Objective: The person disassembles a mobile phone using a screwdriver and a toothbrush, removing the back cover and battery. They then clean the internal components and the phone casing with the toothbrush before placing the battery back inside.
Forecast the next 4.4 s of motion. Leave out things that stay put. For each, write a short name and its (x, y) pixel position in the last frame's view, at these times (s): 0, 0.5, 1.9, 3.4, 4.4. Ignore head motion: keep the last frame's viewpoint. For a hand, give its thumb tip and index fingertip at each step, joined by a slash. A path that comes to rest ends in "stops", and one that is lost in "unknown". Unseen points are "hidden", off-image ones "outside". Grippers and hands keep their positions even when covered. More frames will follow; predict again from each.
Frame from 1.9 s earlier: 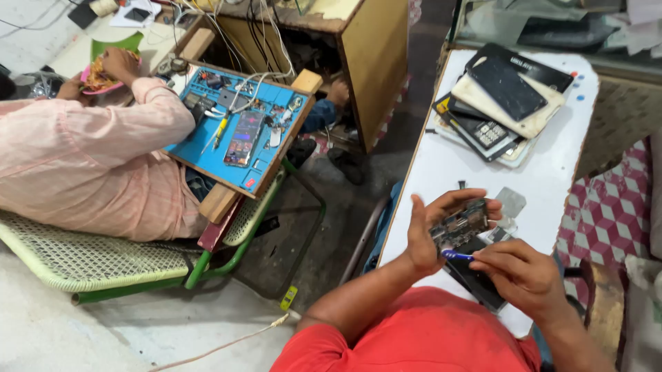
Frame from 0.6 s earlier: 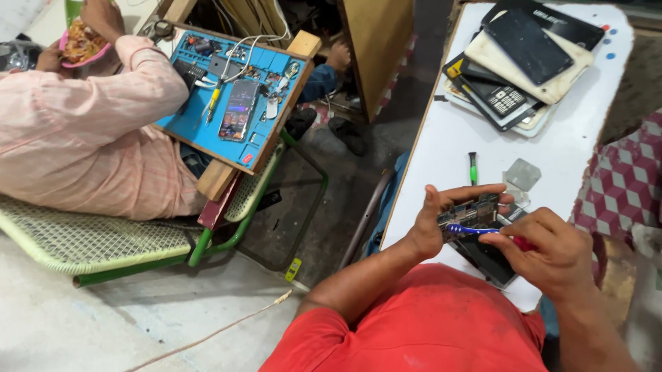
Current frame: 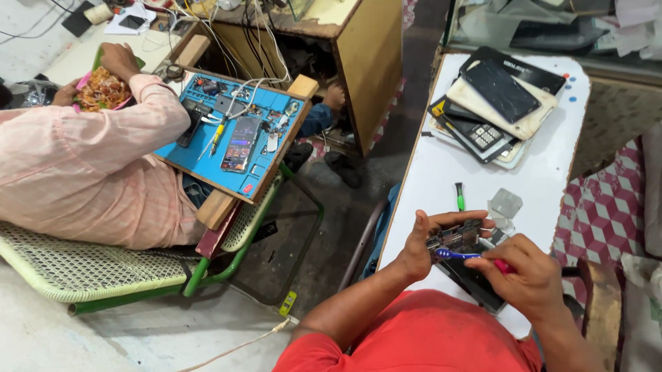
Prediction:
green circuit board: (455, 238) (453, 240) (441, 228) (438, 233) (449, 229)
pink and blue toothbrush: (476, 258) (510, 245) (455, 267) (496, 237) (462, 262)
left hand: (411, 213)/(483, 217) (410, 205)/(480, 207) (384, 232)/(452, 198) (383, 228)/(452, 198) (392, 226)/(468, 196)
right hand: (478, 260)/(496, 254) (498, 243)/(511, 245) (454, 262)/(471, 260) (480, 243)/(492, 247) (465, 256)/(482, 254)

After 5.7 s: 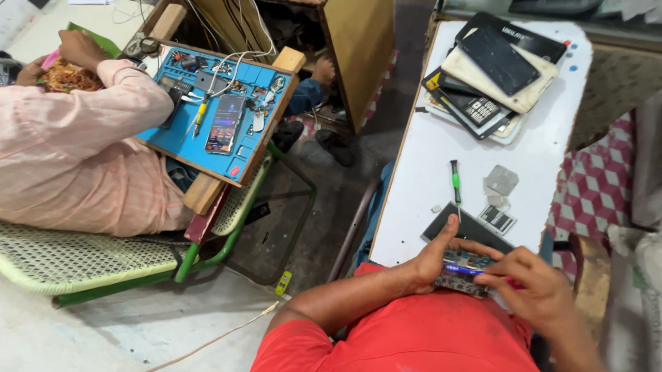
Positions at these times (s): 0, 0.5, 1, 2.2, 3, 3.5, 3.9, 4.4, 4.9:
green circuit board: (462, 272) (459, 255) (457, 244) (443, 230) (455, 235) (451, 232) stops
pink and blue toothbrush: (479, 274) (493, 274) (518, 265) (495, 248) (494, 239) (469, 243) (487, 224) (494, 224) (484, 228)
left hand: (448, 212)/(498, 259) (428, 203)/(488, 227) (416, 199)/(483, 218) (383, 214)/(454, 206) (404, 219)/(480, 214) (399, 221)/(471, 195) stops
right hand: (492, 283)/(498, 276) (496, 277)/(500, 268) (509, 268)/(516, 260) (487, 256)/(488, 255) (489, 245)/(490, 235) (481, 248)/(471, 239) (482, 241)/(477, 239) (491, 244)/(480, 232) (490, 246)/(483, 232)

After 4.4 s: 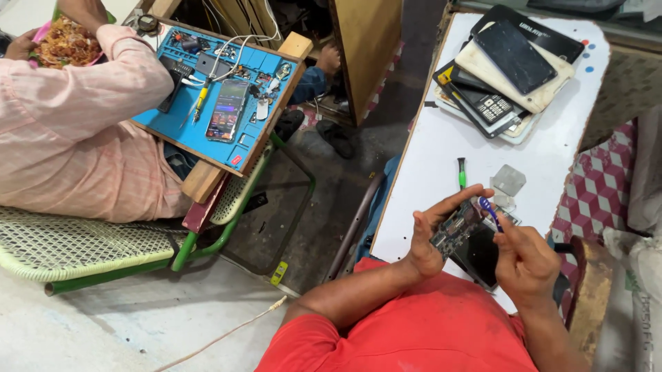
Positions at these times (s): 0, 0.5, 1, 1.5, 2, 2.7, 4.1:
green circuit board: (456, 227) (454, 229) (452, 225) (452, 228) (447, 234) (448, 247) (441, 239)
pink and blue toothbrush: (500, 222) (489, 226) (460, 249) (457, 260) (478, 237) (499, 239) (548, 259)
left hand: (410, 216)/(480, 190) (408, 217)/(477, 191) (403, 218)/(475, 191) (406, 216)/(475, 192) (406, 215)/(475, 197) (422, 196)/(485, 218) (413, 185)/(470, 202)
right hand: (495, 242)/(484, 230) (494, 244)/(488, 231) (481, 250)/(473, 245) (473, 259)/(466, 249) (492, 248)/(483, 233) (511, 250)/(518, 244) (526, 270)/(545, 254)

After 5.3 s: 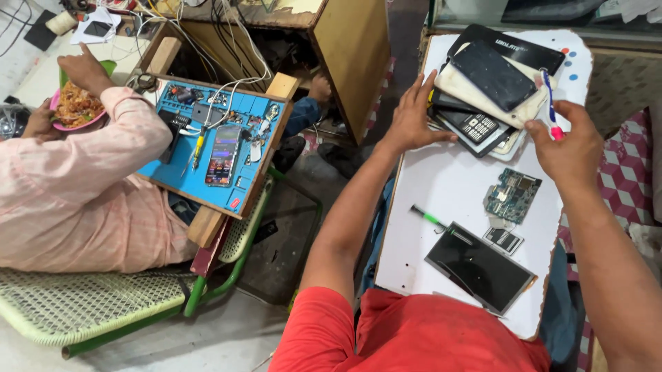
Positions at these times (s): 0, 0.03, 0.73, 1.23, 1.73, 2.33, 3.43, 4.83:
pink and blue toothbrush: (550, 103) (551, 100) (567, 66) (503, 118) (503, 122) (600, 230) (659, 289) (531, 272)
black Samsung phone: (471, 126) (471, 126) (471, 126) (485, 131) (486, 135) (529, 218) (558, 262) (428, 258)
black display panel: (479, 268) (479, 268) (479, 268) (479, 268) (479, 268) (479, 268) (479, 268) (498, 267)
stack of tablets and phones: (493, 88) (493, 86) (501, 79) (502, 76) (491, 83) (510, 117) stops
left hand: (455, 141)/(432, 73) (455, 141)/(433, 70) (465, 145)/(433, 80) (438, 124)/(429, 101) (453, 146)/(433, 112) (424, 160)/(398, 129) (364, 155)/(352, 119) (446, 260)/(433, 252)
right hand: (531, 127)/(557, 110) (530, 124)/(557, 105) (546, 99)/(567, 83) (494, 155)/(509, 137) (499, 156)/(517, 134) (564, 226)/(558, 226) (576, 273)/(572, 271) (512, 304)/(531, 266)

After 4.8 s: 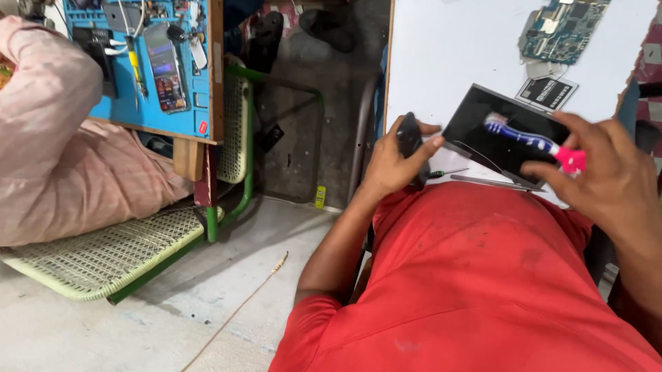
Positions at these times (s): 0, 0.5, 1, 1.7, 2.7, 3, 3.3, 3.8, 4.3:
pink and blue toothbrush: (535, 142) (511, 119) (501, 156) stops
black Samsung phone: (412, 147) (422, 139) (420, 146) (428, 143) (426, 135) (421, 134) (423, 129) (420, 126) (436, 120)
metal tweezers: (496, 183) (496, 183) (517, 185) (572, 189) (569, 202) (557, 187) (521, 215) (539, 192) (530, 199)
black display panel: (507, 135) (513, 117) (514, 132) stops
left hand: (440, 141)/(426, 134) (442, 128)/(440, 124) (437, 134)/(439, 128) (417, 106)/(419, 69) (403, 93)/(421, 71) (397, 86)/(424, 65) (390, 84)/(414, 84) (383, 102)/(390, 67) (430, 114)/(406, 67)
right hand: (530, 172)/(556, 122) (540, 148)/(558, 130) (542, 203)/(538, 195) (528, 196)/(555, 178) (500, 199)/(501, 190) (490, 199)/(472, 186) (461, 198)/(450, 198) (477, 174)/(470, 169) (476, 172)/(468, 177)

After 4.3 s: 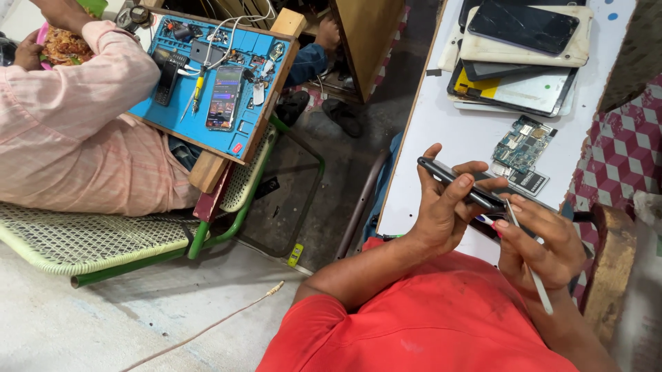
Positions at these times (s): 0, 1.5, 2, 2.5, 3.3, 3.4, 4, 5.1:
black Samsung phone: (461, 186) (474, 201) (473, 195) (483, 163) (506, 150) (502, 149) (497, 142) (490, 145)
metal tweezers: (529, 256) (562, 257) (580, 247) (540, 215) (572, 171) (549, 166) (554, 163) (559, 191)
left hand: (464, 177)/(442, 146) (499, 227)/(446, 179) (503, 219)/(452, 175) (511, 182)/(456, 139) (538, 166)/(505, 126) (540, 164)/(503, 123) (525, 142)/(485, 116) (474, 119)/(507, 126)
right hand: (497, 222)/(493, 223) (517, 231)/(518, 226) (523, 230)/(522, 218) (515, 184)/(514, 183) (530, 168)/(529, 155) (523, 169)/(522, 155) (524, 165)/(525, 149) (531, 175)/(527, 162)

